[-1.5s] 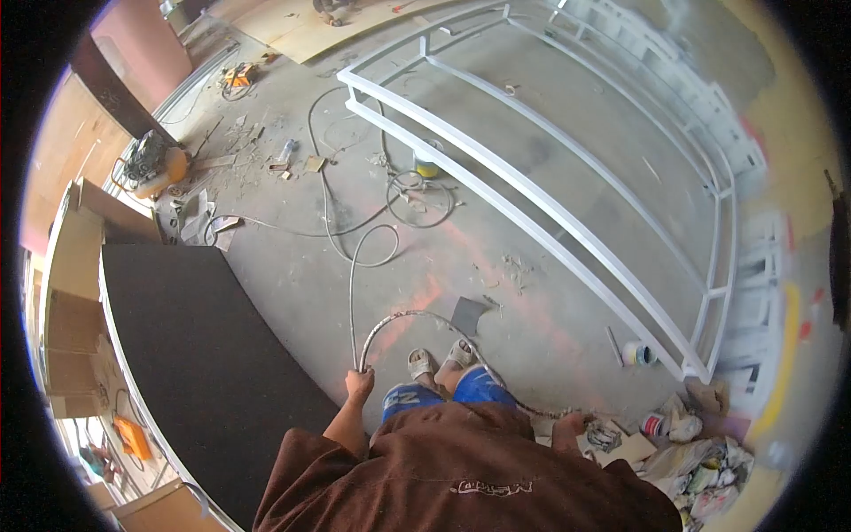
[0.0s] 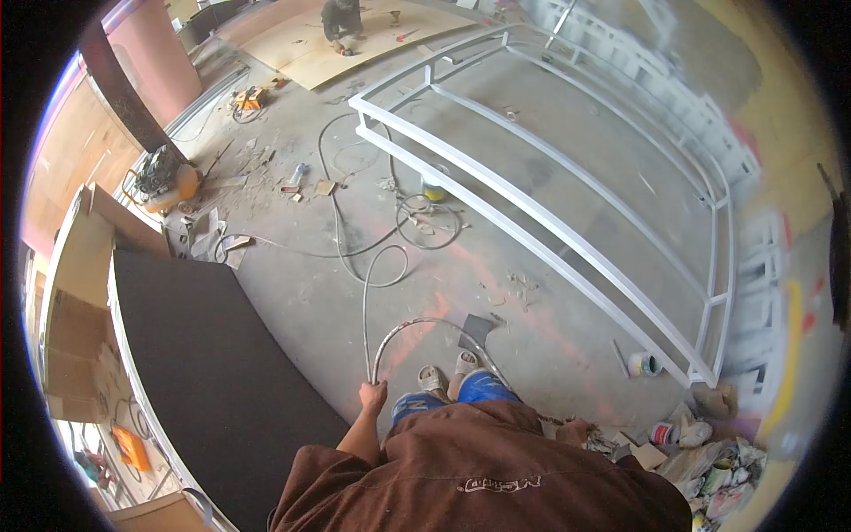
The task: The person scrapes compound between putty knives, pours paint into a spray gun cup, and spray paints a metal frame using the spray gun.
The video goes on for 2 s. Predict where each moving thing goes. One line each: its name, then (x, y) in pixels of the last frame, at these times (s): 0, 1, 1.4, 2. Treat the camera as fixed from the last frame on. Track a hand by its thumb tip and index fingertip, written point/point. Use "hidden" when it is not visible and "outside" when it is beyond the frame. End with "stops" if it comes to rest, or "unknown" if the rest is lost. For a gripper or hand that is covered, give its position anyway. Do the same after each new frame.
metal spray gun: (598, 439) (610, 410) (625, 402) (612, 396)
grey air hose: (366, 332) (381, 346) stops
left hand: (384, 379)/(377, 385) outside outside (436, 460)/(428, 459)
right hand: (565, 422)/(571, 425) (571, 398)/(576, 402) (582, 377)/(584, 380) (597, 375)/(590, 381)

